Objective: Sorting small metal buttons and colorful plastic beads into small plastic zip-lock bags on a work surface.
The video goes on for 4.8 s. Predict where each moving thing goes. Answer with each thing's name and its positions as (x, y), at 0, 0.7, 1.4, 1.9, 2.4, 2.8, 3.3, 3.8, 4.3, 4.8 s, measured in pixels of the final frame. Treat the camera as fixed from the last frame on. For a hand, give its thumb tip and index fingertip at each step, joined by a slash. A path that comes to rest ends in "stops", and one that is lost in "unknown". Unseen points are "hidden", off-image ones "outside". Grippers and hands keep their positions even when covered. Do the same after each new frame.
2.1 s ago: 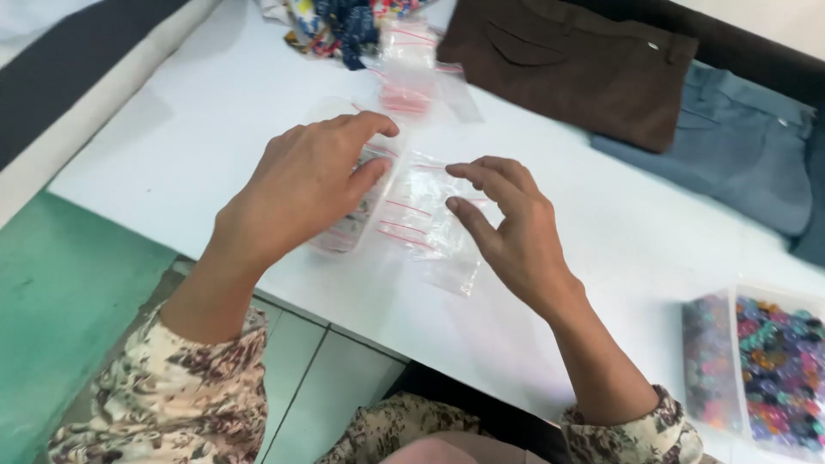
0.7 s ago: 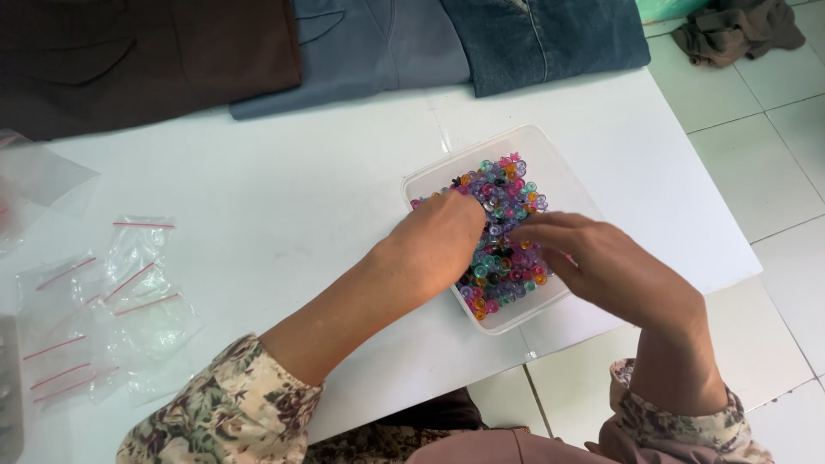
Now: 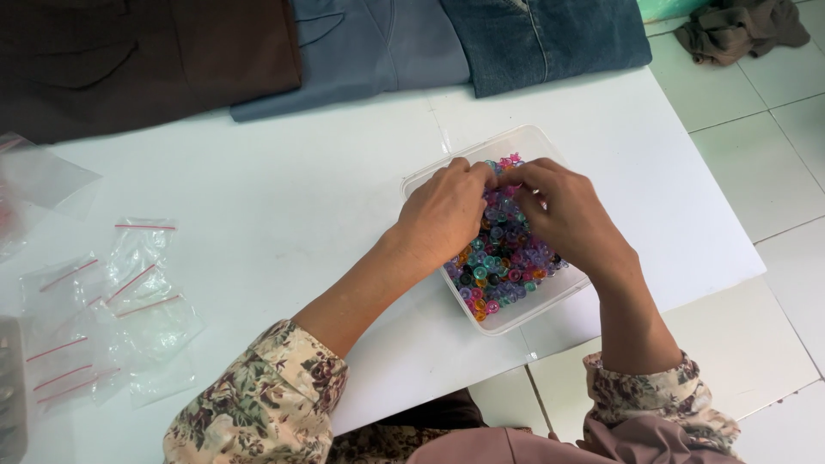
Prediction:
dark-capped metal button: hidden hidden (489, 180) (476, 163) (480, 171) (481, 169) (480, 168) (480, 154) (483, 167) (478, 168)
left hand: (477, 199)/(482, 182) (475, 207)/(474, 207) (484, 188)/(481, 176) (473, 171)/(471, 160) (470, 165)/(469, 168) (470, 165)/(473, 170) (467, 163)/(468, 167) (466, 151)/(470, 158) (469, 161)/(470, 166) (466, 160)/(468, 166)
right hand: (522, 195)/(503, 178) (530, 176)/(514, 170) (522, 191)/(491, 165) (553, 179)/(511, 171) (534, 221)/(496, 231) (541, 206)/(487, 176) (538, 195)/(505, 200) (444, 240)/(447, 210) (540, 225)/(517, 214) (481, 213)/(488, 204)

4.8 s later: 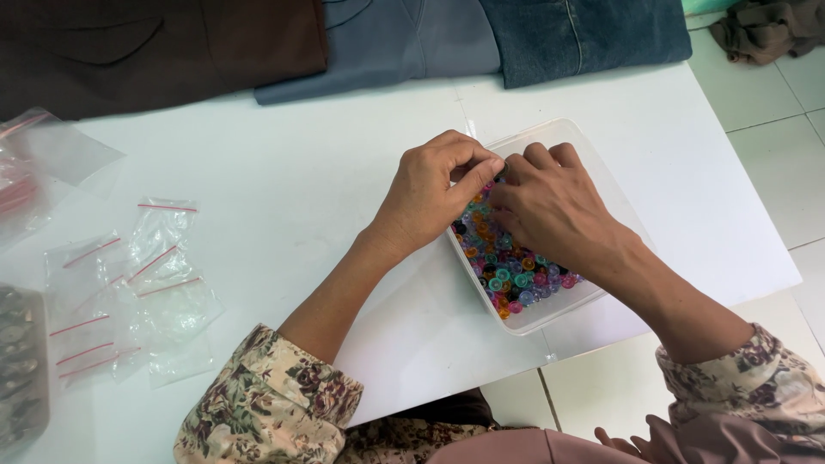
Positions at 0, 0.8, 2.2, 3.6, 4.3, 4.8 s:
dark-capped metal button: (499, 169) (455, 171) (337, 219) stops
left hand: (493, 161)/(493, 167) (434, 188)/(443, 183) (419, 234)/(428, 220) (488, 181)/(494, 174) (514, 198)/(511, 174) (504, 191)/(506, 176)
right hand: (501, 215)/(508, 206) (500, 220)/(501, 211) (505, 254)/(495, 233) (485, 210)/(503, 205) (515, 189)/(511, 186) (524, 209)/(521, 200)

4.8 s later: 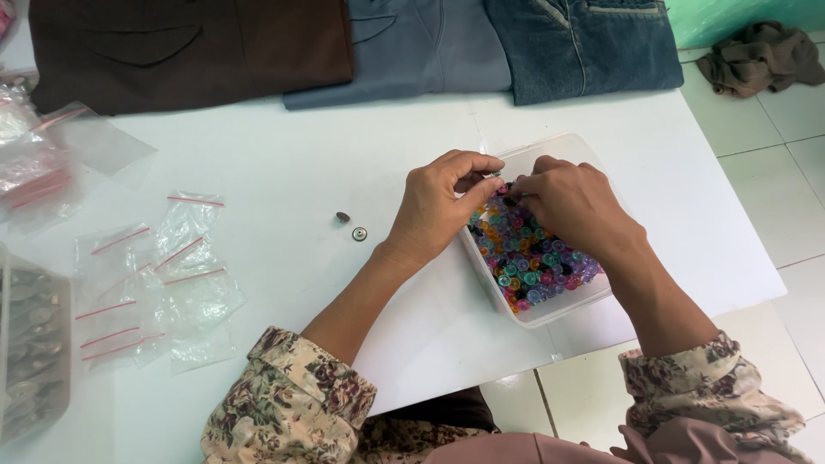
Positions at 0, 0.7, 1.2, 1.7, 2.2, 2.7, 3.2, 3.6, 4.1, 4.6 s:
silver metal button: (494, 175) (442, 183) (335, 280) (345, 263) (355, 245) stops
silver metal button: hidden hidden (347, 281) (357, 262) (368, 243) stops
left hand: (500, 177)/(501, 165) (433, 194)/(443, 181) (325, 293)/(331, 279) (338, 267)/(345, 251) (533, 197)/(540, 191) (517, 184)/(525, 173) (513, 186)/(523, 172) (524, 190)/(525, 170) (520, 187)/(523, 167) (518, 184)/(523, 166)
right hand: (517, 200)/(514, 194) (500, 210)/(499, 198) (359, 287)/(353, 280) (365, 302)/(351, 283) (544, 226)/(528, 229) (523, 208)/(523, 204) (518, 216)/(526, 212) (528, 183)/(525, 185) (515, 195)/(510, 193) (521, 199)/(516, 193)

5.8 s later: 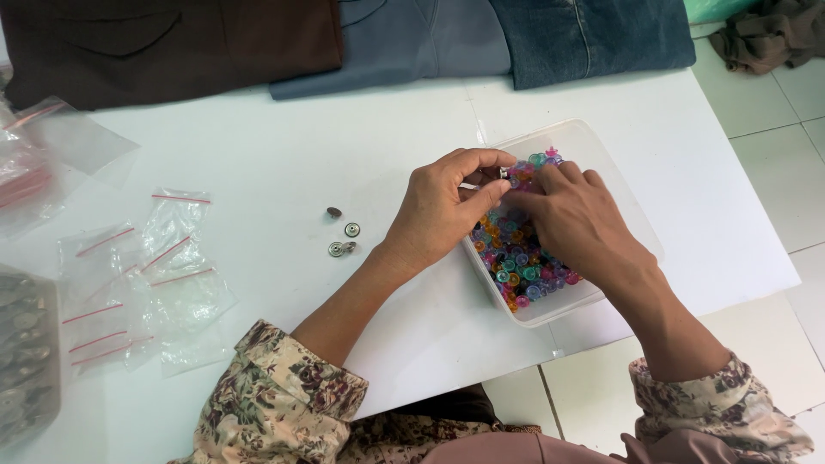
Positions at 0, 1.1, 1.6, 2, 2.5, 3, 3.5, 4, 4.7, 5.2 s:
silver metal button: (504, 173) (506, 172) (506, 171) (500, 175) (499, 184) (492, 185) (494, 182) (485, 190) (344, 279) (331, 284)
silver metal button: hidden hidden hidden hidden hidden hidden hidden hidden (365, 278) (347, 278)
left hand: (501, 184)/(509, 160) (504, 183)/(510, 160) (503, 178)/(510, 155) (504, 180)/(510, 157) (497, 181)/(506, 158) (493, 183)/(502, 158) (498, 183)/(506, 163) (470, 211)/(484, 184) (322, 311)/(329, 282) (306, 302)/(317, 274)
right hand: (536, 201)/(516, 200) (517, 232)/(498, 231) (524, 214)/(516, 200) (484, 231)/(493, 214) (488, 263)/(477, 247) (512, 213)/(507, 207) (497, 226)/(497, 219) (538, 217)/(528, 198) (354, 291)/(353, 288) (350, 309)/(339, 290)

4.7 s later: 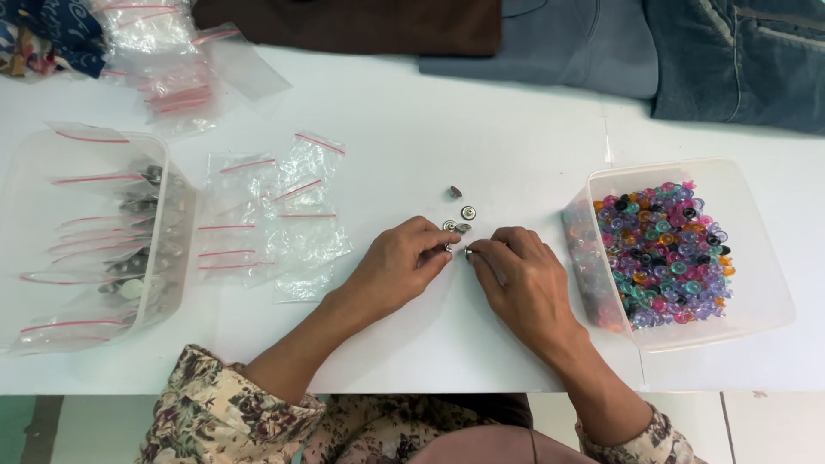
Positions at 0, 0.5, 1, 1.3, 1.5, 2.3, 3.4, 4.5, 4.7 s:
silver metal button: hidden hidden hidden hidden hidden hidden (671, 235) (460, 285) (461, 285)
silver metal button: hidden hidden hidden hidden hidden hidden (496, 244) (435, 280) (436, 279)
left hand: (448, 261)/(456, 239) (442, 247)/(454, 227) (618, 245)/(628, 240) (596, 233)/(593, 249) (587, 232)/(586, 245) (588, 227)/(599, 231) (497, 253)/(493, 247) (441, 280)/(432, 270) (441, 279)/(431, 271)
right hand: (479, 252)/(477, 249) (477, 264)/(474, 244) (640, 259)/(641, 242) (620, 252)/(630, 248) (621, 248)/(632, 247) (671, 222)/(671, 213) (678, 246)/(687, 230) (473, 287)/(467, 279) (477, 290)/(471, 280)

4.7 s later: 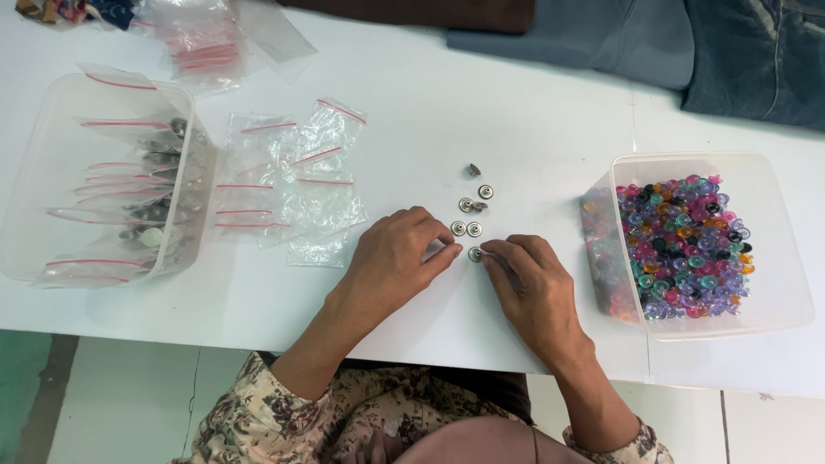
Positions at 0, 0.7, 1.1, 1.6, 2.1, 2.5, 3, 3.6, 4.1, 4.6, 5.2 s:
silver metal button: (476, 254) hidden hidden hidden hidden hidden hidden hidden hidden hidden (521, 241)
left hand: (456, 245)/(446, 238) (549, 247)/(528, 236) (686, 221)/(696, 210) (667, 200)/(681, 192) (658, 197)/(676, 191) (655, 200)/(676, 192) (656, 199)/(683, 185) (660, 200)/(687, 186) (674, 209)/(693, 196) (672, 204)/(708, 193) (669, 171)/(698, 161)
right hand: (492, 260)/(486, 249) (569, 354)/(560, 332) (706, 288)/(699, 265) (651, 251)/(638, 232) (638, 267)/(630, 240) (681, 217)/(670, 207) (621, 255)/(623, 240) (630, 255)/(623, 246) (673, 217)/(661, 213) (625, 245)/(623, 244) (619, 247)/(611, 225)

